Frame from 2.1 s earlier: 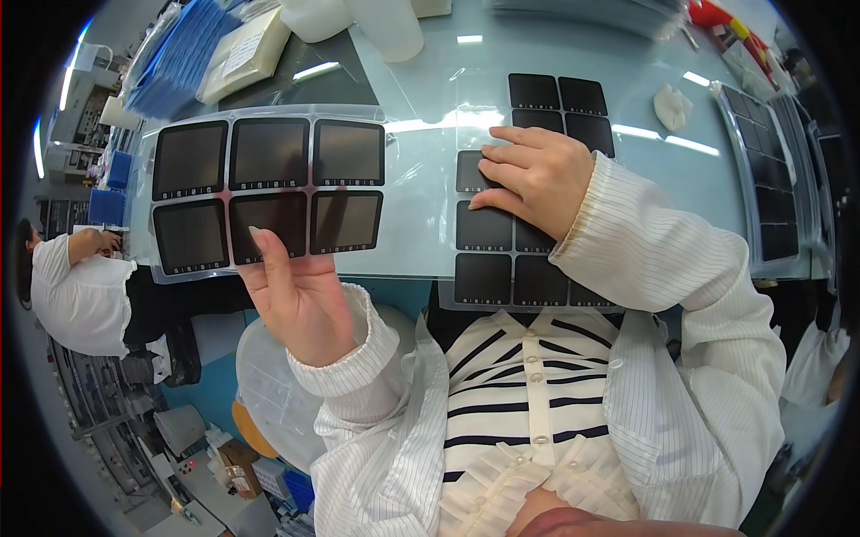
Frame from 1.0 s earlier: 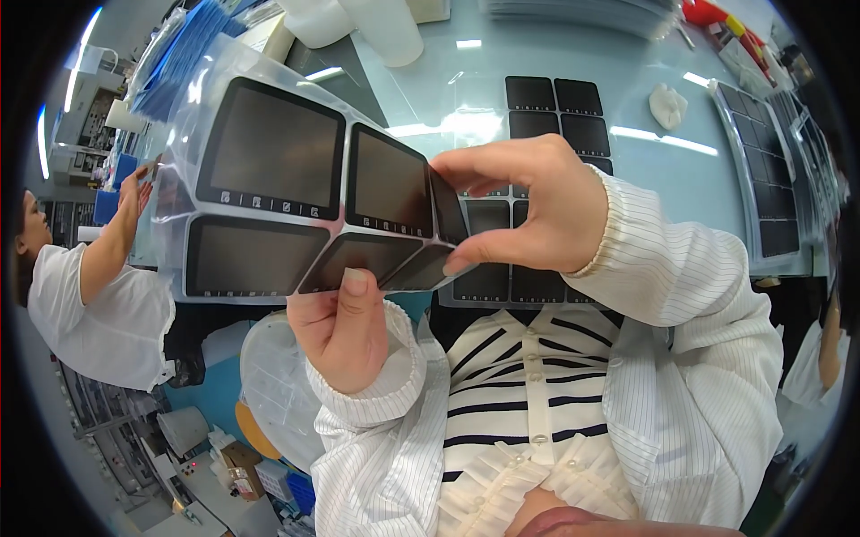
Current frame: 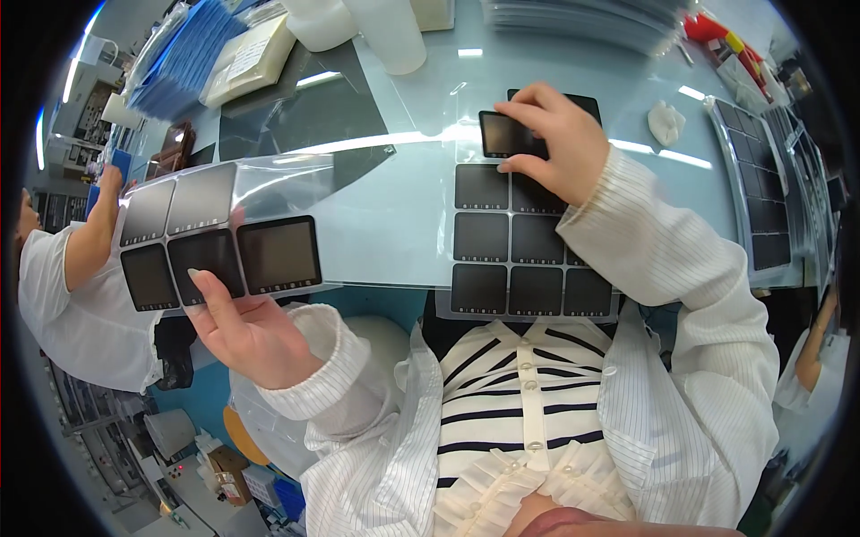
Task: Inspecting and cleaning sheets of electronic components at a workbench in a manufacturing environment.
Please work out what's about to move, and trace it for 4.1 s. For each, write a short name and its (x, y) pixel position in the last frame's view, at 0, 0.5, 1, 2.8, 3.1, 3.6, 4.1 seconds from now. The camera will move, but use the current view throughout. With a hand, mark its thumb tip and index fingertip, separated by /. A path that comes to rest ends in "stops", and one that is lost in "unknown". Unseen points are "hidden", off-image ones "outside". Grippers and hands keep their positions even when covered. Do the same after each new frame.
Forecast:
clear plastic film carrying a few black panels: (212, 228) (229, 237) (249, 223) (351, 217) (365, 206) (354, 203) (252, 199)
black rectangular panel with white icons: (511, 134) (478, 140) stops
black rectangular panel with white icons: (279, 255) (306, 270) (333, 265) (465, 272) (462, 258) (480, 257) (565, 187)
left hand: (196, 279)/(187, 243) (212, 292)/(200, 263) (228, 280)/(208, 251) (369, 270)/(387, 235) (388, 262)/(401, 224) (371, 257)/(358, 201) (259, 235)/(257, 190)
right hand: (511, 164)/(502, 112) (488, 166)/(495, 138) (493, 170)/(494, 139) (495, 338)/(447, 232) (489, 289)/(456, 206) (496, 312)/(455, 188) (561, 248)/(528, 127)

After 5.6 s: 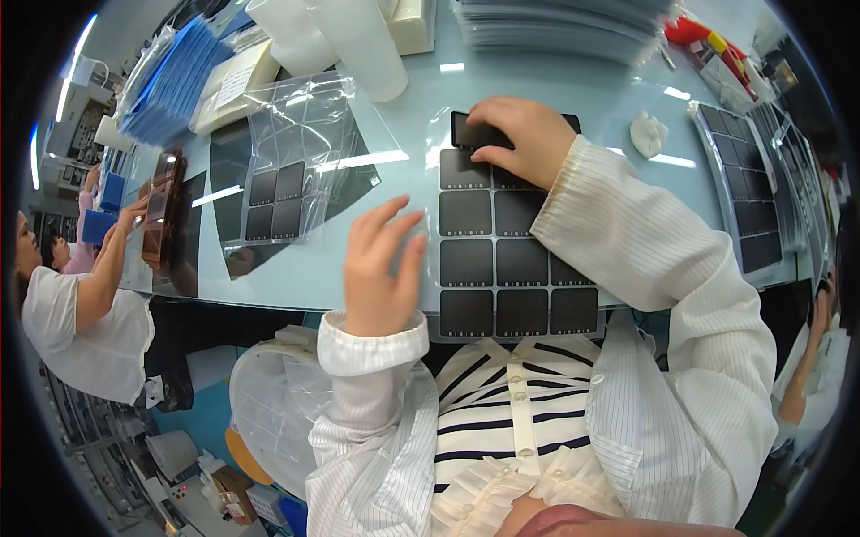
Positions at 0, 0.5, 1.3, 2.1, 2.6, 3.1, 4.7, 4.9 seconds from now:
black rectangular panel with white icons: (465, 169) (465, 169) (465, 169) (464, 173) (459, 164) (458, 145) stops
black rectangular panel with white icons: (478, 130) (459, 130) (454, 130) (462, 133) (460, 127) (465, 110) stops
large sheet with a grid of black panels: (519, 213) (519, 213) (519, 213) (520, 220) (509, 209) (509, 187) stops
white wadded cleaning cloth: (648, 133) (648, 133) (648, 133) (648, 133) (648, 133) (648, 133) (563, 128) (562, 128)
translucent plastic squeeze bottle: (360, 43) (360, 43) (360, 43) (360, 43) (360, 43) (360, 43) (454, 129) (438, 155)
right hand: (485, 153)/(477, 120) (472, 149)/(468, 129) (472, 148)/(467, 129) (583, 119)/(572, 101) (567, 92)/(560, 83) (629, 105)/(636, 81) (572, 114)/(546, 118) (571, 114)/(544, 118)

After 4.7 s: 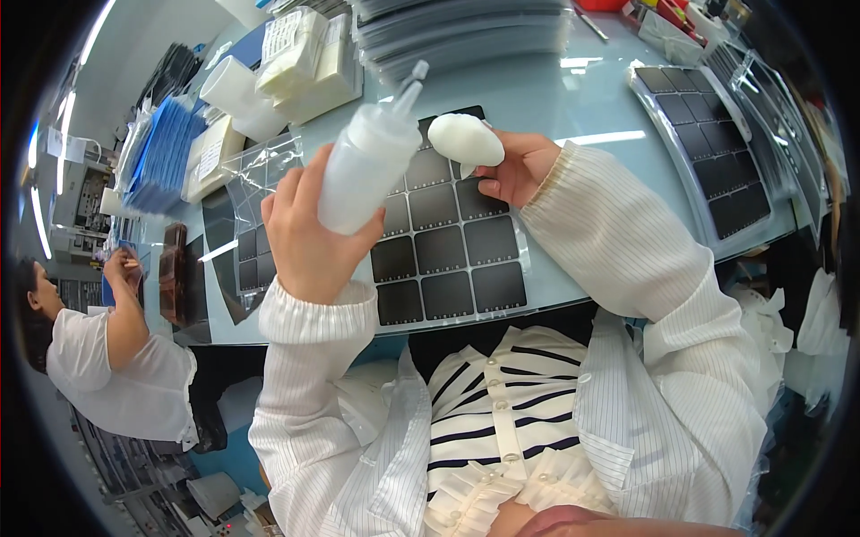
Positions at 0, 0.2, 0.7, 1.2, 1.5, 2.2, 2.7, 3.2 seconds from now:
white wadded cleaning cloth: (465, 140) (465, 140) (462, 144) (462, 145) (462, 137) (480, 109) (524, 143) (498, 193)
translucent plastic squeeze bottle: (360, 172) (355, 196) (339, 202) (335, 202) (335, 196) (272, 103) (285, 104) (285, 104)
left hand: (365, 205)/(330, 143) (349, 229)/(338, 165) (336, 223)/(333, 164) (330, 219)/(329, 162) (332, 215)/(326, 157) (307, 100)/(273, 93) (340, 264)/(339, 225) (363, 293)/(368, 248)
right hand: (479, 121)/(458, 132) (479, 121)/(456, 133) (477, 124)/(456, 137) (475, 127)/(458, 138) (480, 120)/(460, 130) (496, 91)/(484, 102) (534, 141)/(523, 132) (523, 208)/(498, 195)

